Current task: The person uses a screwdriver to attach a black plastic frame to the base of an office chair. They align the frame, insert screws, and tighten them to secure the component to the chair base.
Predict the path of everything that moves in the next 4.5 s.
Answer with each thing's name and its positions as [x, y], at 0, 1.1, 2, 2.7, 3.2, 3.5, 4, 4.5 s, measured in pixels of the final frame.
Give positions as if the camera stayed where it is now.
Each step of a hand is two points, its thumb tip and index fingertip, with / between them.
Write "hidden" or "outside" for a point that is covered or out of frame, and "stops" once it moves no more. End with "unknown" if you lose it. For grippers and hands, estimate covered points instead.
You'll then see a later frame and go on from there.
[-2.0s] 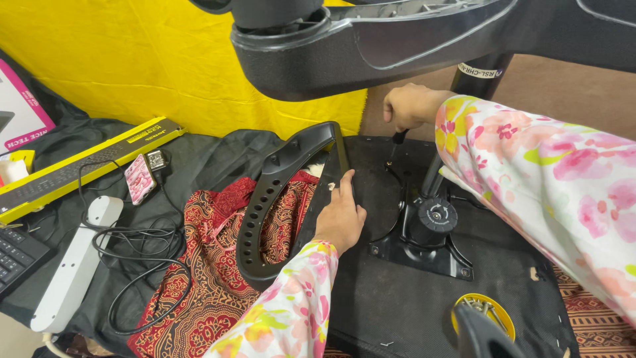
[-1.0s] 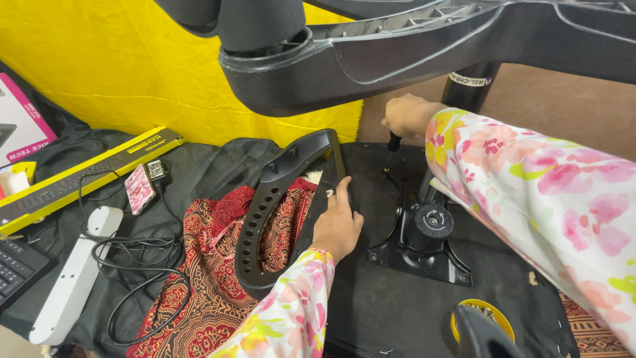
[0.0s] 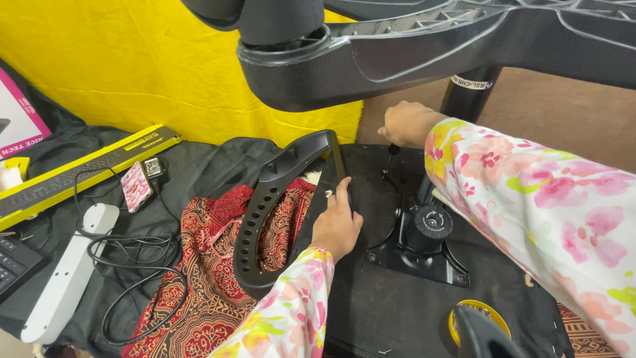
right hand: [384, 137]/[397, 125] [390, 135]/[398, 129] [394, 138]/[385, 131] [382, 143]/[385, 129] [388, 137]/[385, 128] [381, 135]/[398, 126] [379, 137]/[393, 121] [383, 138]/[385, 124]

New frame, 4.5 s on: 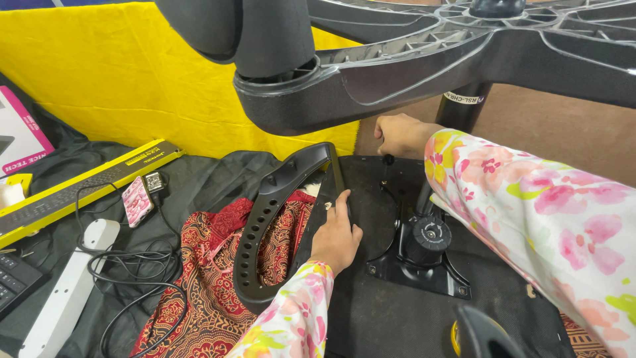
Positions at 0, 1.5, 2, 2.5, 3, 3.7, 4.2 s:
right hand: [382, 151]/[384, 137] [383, 144]/[395, 147] [382, 150]/[398, 143] [383, 157]/[388, 143] [387, 157]/[380, 142] stops

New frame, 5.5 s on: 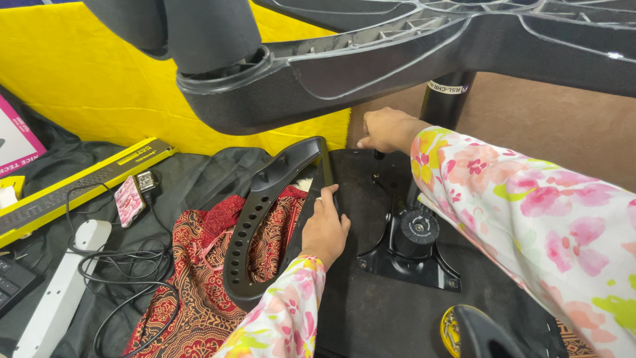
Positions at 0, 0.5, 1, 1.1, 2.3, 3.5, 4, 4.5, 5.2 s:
black-handled screwdriver: [379, 156] [374, 157] [375, 156] [376, 158] [376, 161] [506, 260] [506, 266] [486, 264] [490, 263]
left hand: [345, 218]/[332, 187] [344, 218]/[332, 187] [345, 218]/[333, 186] [345, 218]/[333, 186] [347, 219]/[336, 187] [348, 218]/[336, 187] [351, 212]/[340, 185] [375, 194]/[366, 181] [373, 181]/[369, 170]
right hand: [365, 144]/[372, 133] [372, 153]/[364, 140] [374, 156]/[363, 141] [371, 154]/[365, 138] [382, 156]/[370, 150] [518, 285]/[502, 271] [503, 284]/[495, 280] [481, 277]/[476, 280] [482, 275]/[474, 279]

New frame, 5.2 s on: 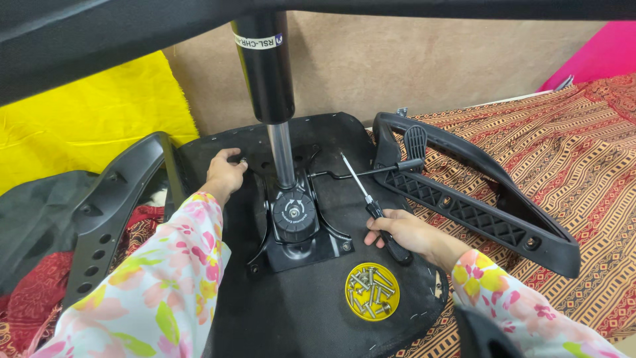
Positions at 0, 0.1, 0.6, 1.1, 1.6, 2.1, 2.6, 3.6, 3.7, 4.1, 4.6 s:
small metal screw: [242, 160] [243, 160] [244, 163] [244, 162] [244, 159] [244, 158] [234, 156] [279, 184] [303, 206] [341, 271] [352, 282]
left hand: [245, 163]/[238, 152] [244, 163]/[243, 155] [243, 165]/[245, 158] [242, 166]/[232, 156] [244, 163]/[238, 153] [247, 163]/[247, 156] [237, 157]/[234, 155] [272, 191]/[271, 186] [294, 214]/[291, 203] [341, 278]/[334, 268] [356, 286]/[347, 279]

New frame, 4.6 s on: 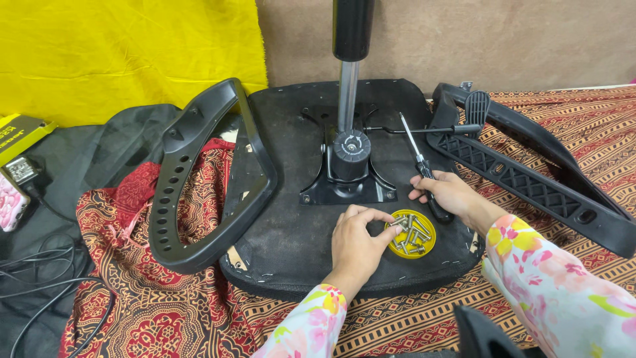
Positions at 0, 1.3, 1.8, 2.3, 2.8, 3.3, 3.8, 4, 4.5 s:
black-handled screwdriver: [424, 168] [424, 183] [425, 184] [424, 185] [424, 185] [437, 178] [392, 170] [364, 185] [329, 190]
black plastic armrest frame with round holes: [206, 177] [206, 177] [200, 179] [196, 176] [211, 166] [208, 170] [210, 172] [207, 174] [234, 161]
left hand: [398, 230]/[391, 223] [271, 207]/[246, 178] [263, 218]/[243, 190] [254, 229]/[215, 227] [276, 191]/[252, 184] [250, 190]/[214, 174] [201, 215]/[204, 220] [199, 217]/[206, 217] [197, 220]/[203, 223]
right hand: [418, 183]/[412, 184] [414, 197]/[417, 210] [415, 196]/[417, 214] [412, 196]/[418, 212] [413, 197]/[417, 215] [424, 186]/[437, 214] [376, 181]/[388, 206] [350, 198]/[367, 221] [329, 201]/[325, 194]

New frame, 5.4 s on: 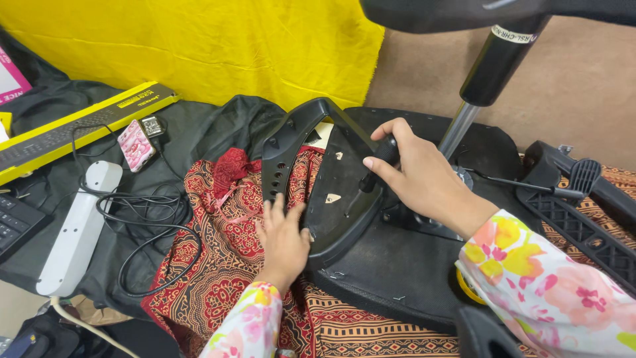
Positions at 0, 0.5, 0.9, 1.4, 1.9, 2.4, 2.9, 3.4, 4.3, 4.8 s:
black-handled screwdriver: [378, 167] [363, 164] [355, 162] [343, 166] [334, 164] [338, 162] [347, 166] [348, 169] [344, 167] [343, 168]
black plastic armrest frame with round holes: [320, 179] [308, 180] [302, 180] stops
left hand: [306, 232]/[299, 207] [359, 227]/[334, 239] [359, 221]/[331, 227] [360, 222]/[329, 228] [360, 223]/[328, 228] [360, 221]/[328, 228] [360, 222]/[329, 228] [360, 223]/[328, 229] [361, 224]/[329, 233] [359, 223]/[330, 235]
right hand: [368, 162]/[381, 135] [353, 156]/[363, 132] [346, 147]/[355, 124] [332, 151]/[341, 128] [319, 156]/[321, 132] [319, 149]/[330, 133] [325, 145]/[344, 133] [330, 158]/[345, 137] [332, 155]/[332, 142] [323, 142]/[332, 133]

